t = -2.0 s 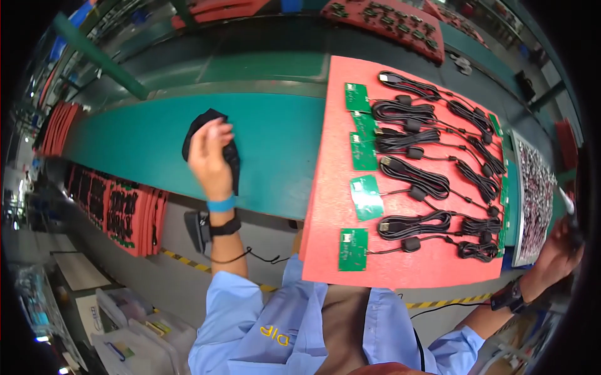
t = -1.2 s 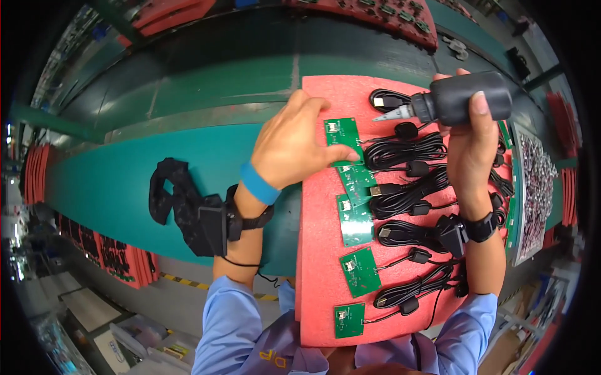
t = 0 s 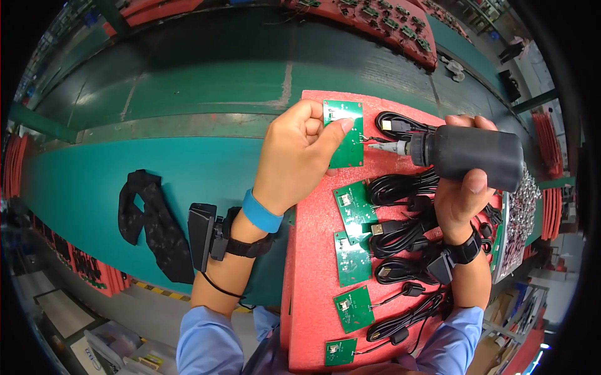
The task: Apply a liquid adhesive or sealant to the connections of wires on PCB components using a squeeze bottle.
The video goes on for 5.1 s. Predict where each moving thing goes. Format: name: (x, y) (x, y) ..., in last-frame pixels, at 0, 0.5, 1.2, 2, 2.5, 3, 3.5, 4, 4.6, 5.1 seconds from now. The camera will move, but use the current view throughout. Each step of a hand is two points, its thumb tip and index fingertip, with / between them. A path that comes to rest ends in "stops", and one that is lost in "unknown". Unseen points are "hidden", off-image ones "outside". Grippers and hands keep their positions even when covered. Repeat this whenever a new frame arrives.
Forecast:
black squeeze bottle: (467, 155) (459, 177) (456, 176) (454, 175) (456, 172) stops
left hand: (344, 125)/(333, 131) (344, 131)/(328, 139) stops
right hand: (478, 178)/(477, 113) (448, 217)/(483, 129) (448, 221)/(478, 128) (442, 218)/(473, 127) (440, 219)/(471, 128) (422, 212)/(477, 132) (421, 208)/(478, 130) (420, 204)/(477, 129) (418, 204)/(472, 131) (417, 204)/(472, 132)

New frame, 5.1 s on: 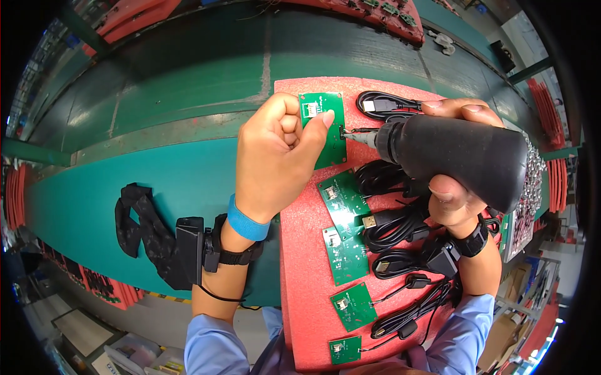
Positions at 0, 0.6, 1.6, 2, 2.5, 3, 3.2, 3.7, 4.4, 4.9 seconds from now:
black squeeze bottle: (451, 156) (451, 150) (452, 150) (452, 151) (451, 153) (450, 157) (446, 156) (475, 118) (507, 107) (566, 239)
green circuit board with USB cable: (322, 130) (322, 131) (323, 130) (321, 130) (323, 130) (322, 130) (317, 130) (348, 130) (333, 121) (333, 121)
right hand: (402, 198)/(463, 105) (428, 199)/(462, 93) (435, 190)/(462, 90) (424, 191)/(460, 94) (431, 198)/(456, 95) (414, 192)/(458, 99) (399, 193)/(456, 105) (511, 115)/(482, 86) (535, 98)/(501, 76) unknown

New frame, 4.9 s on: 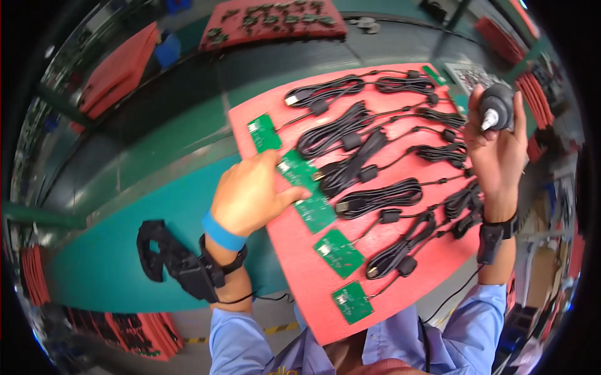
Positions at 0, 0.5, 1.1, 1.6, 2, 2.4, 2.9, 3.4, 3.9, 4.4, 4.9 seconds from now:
black squeeze bottle: (496, 108) (487, 123) (478, 116) (507, 80) (482, 59) (426, 33) (362, 43) (336, 61) (385, 97) (360, 118) (342, 108)
left hand: (301, 192)/(278, 163) (321, 164)/(306, 149) (304, 163)/(284, 160) (293, 152)/(270, 151) (292, 186)/(269, 170) (305, 187)/(286, 166) (272, 199)/(250, 184) (284, 203)/(259, 186) (296, 206)/(266, 174) (297, 202)/(267, 172) (285, 182)/(272, 166)
right hand: (512, 96)/(487, 91) (505, 118)/(488, 116) (499, 112)/(483, 112) (520, 87)/(503, 70) (506, 63)/(482, 53) (457, 25)/(426, 33) (403, 23)/(382, 38) (380, 32)/(319, 44) (418, 76)/(376, 82) (389, 93)/(356, 106) (367, 82)/(339, 96)

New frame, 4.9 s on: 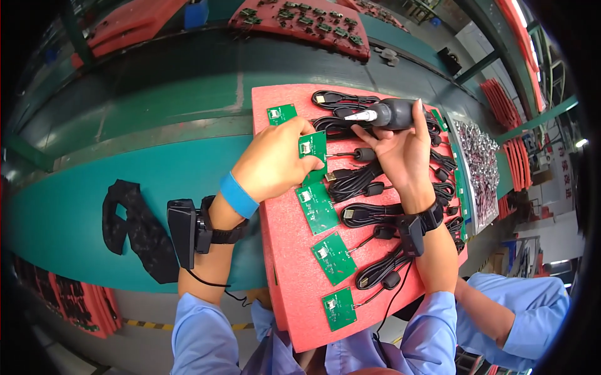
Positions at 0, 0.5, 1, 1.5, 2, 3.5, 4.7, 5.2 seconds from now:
black squeeze bottle: (393, 114) (437, 129) (425, 148) (420, 152) (423, 159) (407, 148) stops
left hand: (319, 164)/(308, 144) (319, 150)/(313, 143) (323, 130)/(319, 136) (326, 129)/(322, 137) (328, 130)/(316, 141) (325, 131)/(306, 142) (331, 133)/(326, 136) (329, 135)/(324, 136)
right hand: (421, 102)/(394, 104) (464, 127)/(435, 102) (438, 172)/(432, 104) (426, 182)/(431, 111) (434, 215)/(438, 122) (414, 202)/(421, 113) (388, 193)/(419, 115) (389, 191)/(419, 112)

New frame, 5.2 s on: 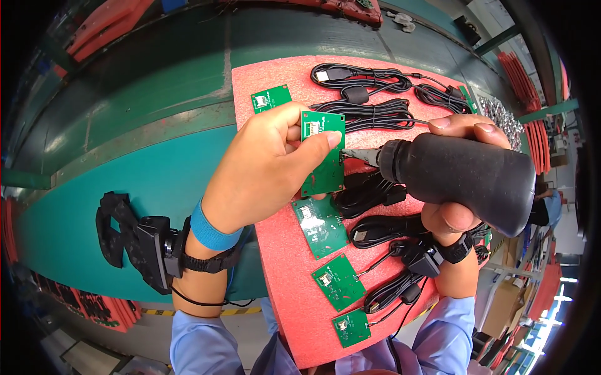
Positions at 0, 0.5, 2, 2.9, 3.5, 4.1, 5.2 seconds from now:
black squeeze bottle: (458, 176) (459, 181) (469, 173) (470, 174) (463, 178) (493, 167) (466, 116)
green circuit board with USB cable: (323, 153) hidden (331, 147) (333, 147) (327, 147) (332, 142) (317, 224)
right hand: (417, 245)/(479, 120) (445, 260)/(476, 122) (444, 250)/(481, 114) (450, 257)/(485, 115) (442, 263)/(478, 123) (497, 209)/(494, 102) (497, 100)/(466, 100)

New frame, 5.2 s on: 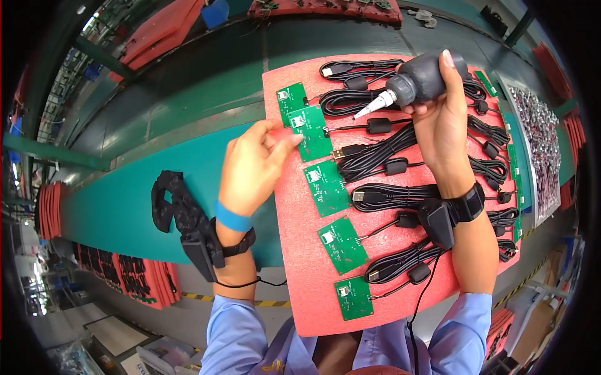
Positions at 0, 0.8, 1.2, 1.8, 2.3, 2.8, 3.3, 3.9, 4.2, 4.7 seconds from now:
black squeeze bottle: (423, 80) (430, 79) (375, 84) (248, 155) (278, 150) (282, 169) (391, 126) (466, 128) (462, 122) (438, 147)
green circuit board with USB cable: (327, 188) (327, 188) (327, 188) (327, 188) (327, 188) (327, 188) (327, 188) (327, 188) (334, 181) (291, 192)
black cloth: (177, 206) (193, 188) (191, 227) (230, 234) (245, 225) (238, 234) (183, 228) (221, 202) stops
left hand: (290, 139)/(278, 134) (210, 193)/(208, 193) (168, 211)/(179, 203) (176, 234)/(198, 209) (196, 236)/(200, 195) (213, 236)/(196, 209) (139, 230)/(130, 219) (351, 203)/(322, 169) (361, 202)/(346, 169) (305, 200)/(296, 190)
right hand: (448, 57)/(420, 66) (453, 60)/(435, 66) (406, 55)/(386, 67) (249, 127)/(244, 154) (281, 128)/(271, 138) (275, 160)/(280, 146) (437, 87)/(385, 111) (496, 103)/(465, 112) (472, 107)/(444, 120) (445, 150)/(415, 138)

